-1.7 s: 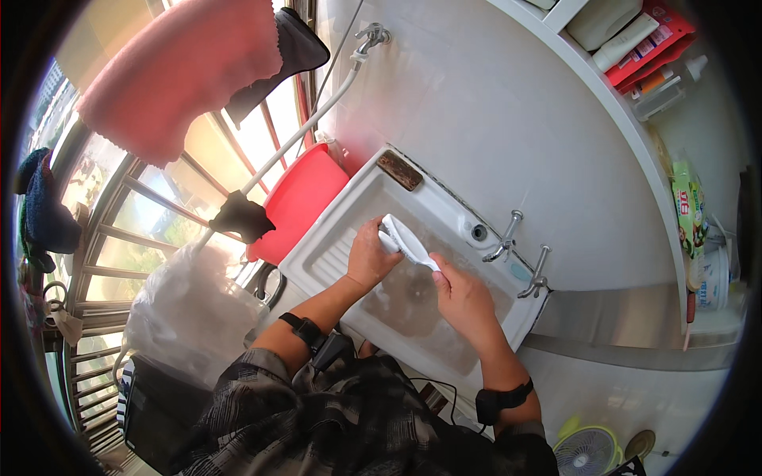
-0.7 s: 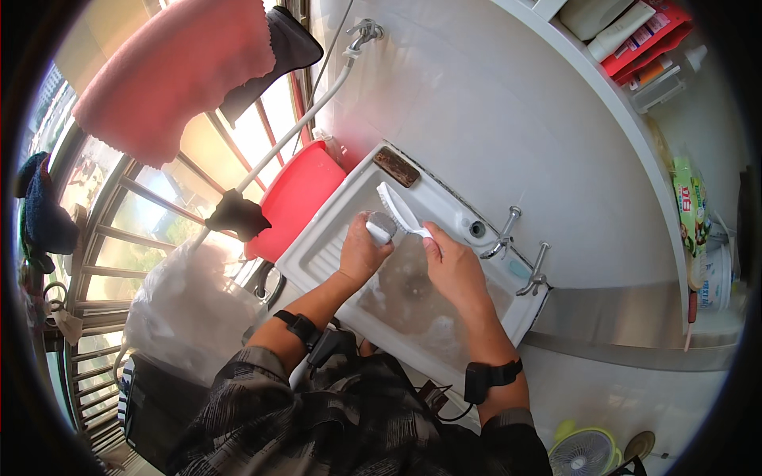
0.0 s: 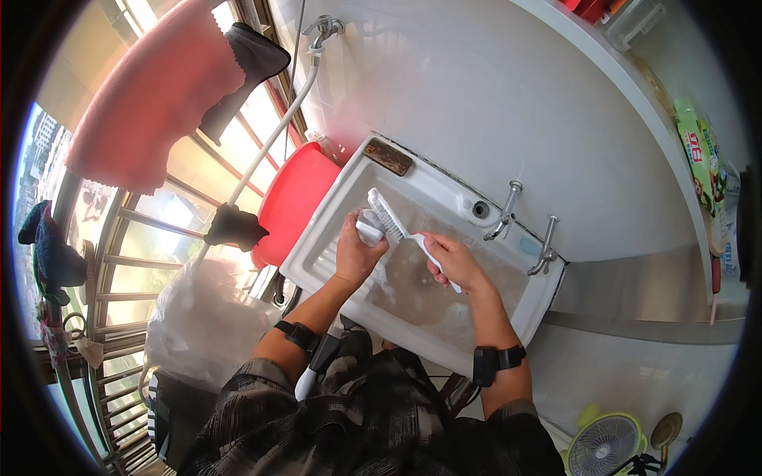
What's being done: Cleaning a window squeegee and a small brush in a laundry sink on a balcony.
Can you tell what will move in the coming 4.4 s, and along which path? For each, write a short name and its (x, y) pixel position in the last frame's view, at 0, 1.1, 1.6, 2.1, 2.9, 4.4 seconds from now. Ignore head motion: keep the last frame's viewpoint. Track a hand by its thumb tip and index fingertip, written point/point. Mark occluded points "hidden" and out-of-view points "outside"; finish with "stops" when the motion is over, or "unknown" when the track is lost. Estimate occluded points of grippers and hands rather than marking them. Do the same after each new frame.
white scrub brush: (407, 236) (381, 243) (373, 263) (374, 260) (370, 254) (371, 273)
sponge mop with grey ribbed head and white handle: (370, 227) (361, 246) (351, 278) (348, 286) stops
left hand: (383, 241)/(364, 212) (377, 258)/(359, 234) (356, 293)/(353, 276) (343, 299)/(339, 287) (315, 289)/(341, 277) (351, 298)/(321, 289)
right hand: (429, 240)/(422, 231) (399, 239)/(393, 237) (398, 261)/(391, 257) (395, 264)/(391, 258) (389, 264)/(382, 254) (393, 283)/(387, 267)

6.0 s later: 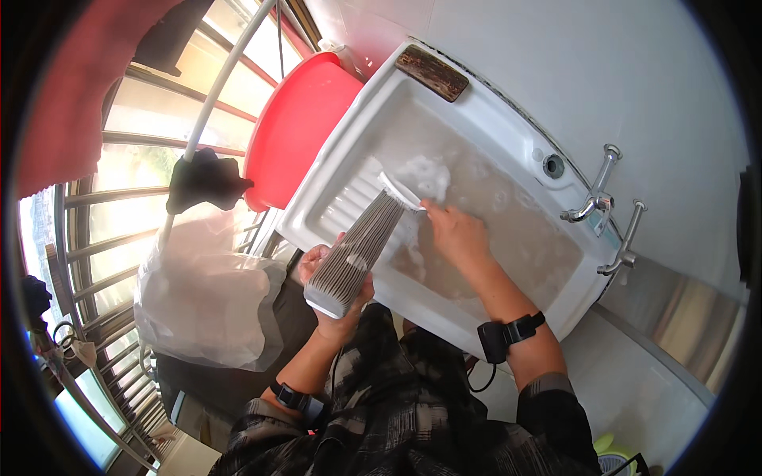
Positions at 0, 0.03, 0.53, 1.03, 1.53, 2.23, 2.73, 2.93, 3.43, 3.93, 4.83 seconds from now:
white scrub brush: (410, 199) (408, 198) (353, 297) (357, 263) (403, 186) (442, 228) (451, 280) (512, 259) (522, 245) (505, 257) (498, 249)
sponge mop with grey ribbed head and white handle: (356, 251) (357, 251) (356, 249) (351, 244) (352, 253) (331, 313) (319, 327) (336, 304) (379, 274) (361, 235) (374, 251)
left hand: (372, 271)/(337, 252) (371, 272)/(338, 252) (370, 280)/(324, 252) (369, 277)/(322, 254) (364, 281)/(320, 268) (294, 384)/(254, 331) (239, 418)/(213, 333) (247, 400)/(226, 309) (285, 365)/(266, 269) (290, 323)/(273, 244) (310, 330)/(287, 245)
right hand: (435, 220)/(424, 201) (434, 220)/(423, 202) (425, 318)/(388, 297) (425, 281)/(393, 260) (440, 205)/(425, 190) (464, 242)/(453, 226) (459, 283)/(446, 263) (514, 271)/(496, 251) (519, 263)/(505, 246) (504, 271)/(509, 263) (505, 265)/(507, 255)

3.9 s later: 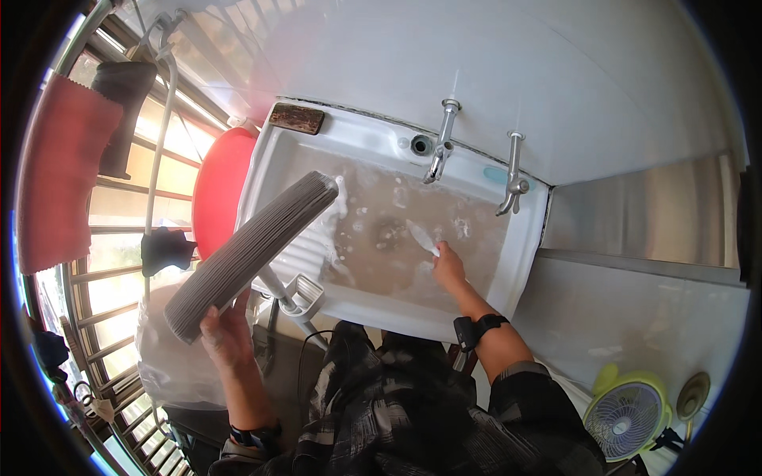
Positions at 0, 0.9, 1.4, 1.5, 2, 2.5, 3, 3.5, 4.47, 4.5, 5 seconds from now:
white scrub brush: (427, 243) (418, 238) (422, 229) (435, 226) (445, 249) (576, 312) hidden hidden hidden hidden hidden
sponge mop with grey ribbed head and white handle: (248, 248) (252, 253) (251, 280) (253, 281) (261, 277) (272, 245) (264, 244) (269, 239) (279, 291) (277, 300) outside
left hand: (210, 309)/(200, 269) (218, 309)/(206, 265) (225, 332)/(205, 288) (227, 334)/(206, 289) (237, 318)/(218, 276) (236, 282)/(225, 250) (231, 275)/(233, 239) (244, 266)/(242, 233) (254, 332)/(233, 292) (252, 340)/(229, 299) outside
right hand: (438, 256)/(440, 247) (436, 251)/(435, 240) (438, 242)/(440, 233) (447, 242)/(448, 232) (455, 261)/(455, 250) (596, 309)/(583, 300) unknown

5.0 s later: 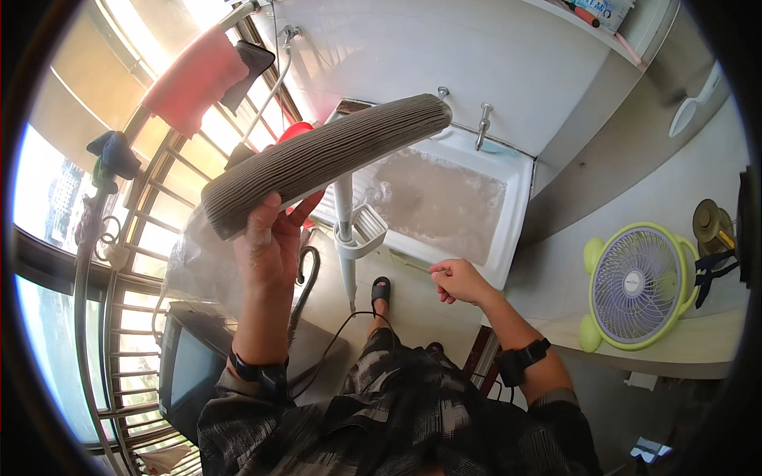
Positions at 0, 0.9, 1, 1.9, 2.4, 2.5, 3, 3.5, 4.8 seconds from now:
sponge mop with grey ribbed head and white handle: (324, 157) (434, 129) (426, 117) (437, 185) (436, 194) (434, 196) (434, 192) (439, 186) (437, 171)
chrome lever faucet: (434, 106) (434, 106) (434, 106) (434, 106) (434, 106) (434, 106) (439, 113) (450, 141) (441, 110)
left hand: (276, 193)/(265, 157) (237, 174)/(288, 143) (287, 154)/(329, 141) (319, 216)/(310, 208) (399, 142)/(400, 126) (418, 134)/(427, 122) (456, 134)/(459, 132) (456, 160)/(455, 167) (439, 120)/(454, 113)
right hand: (433, 278)/(430, 273) (432, 348)/(437, 345) (454, 358)/(461, 355) (529, 360)/(535, 355) (525, 333)/(535, 325) (518, 330)/(528, 322) (499, 301)/(506, 290) (492, 299)/(503, 286) (457, 308)/(472, 301)

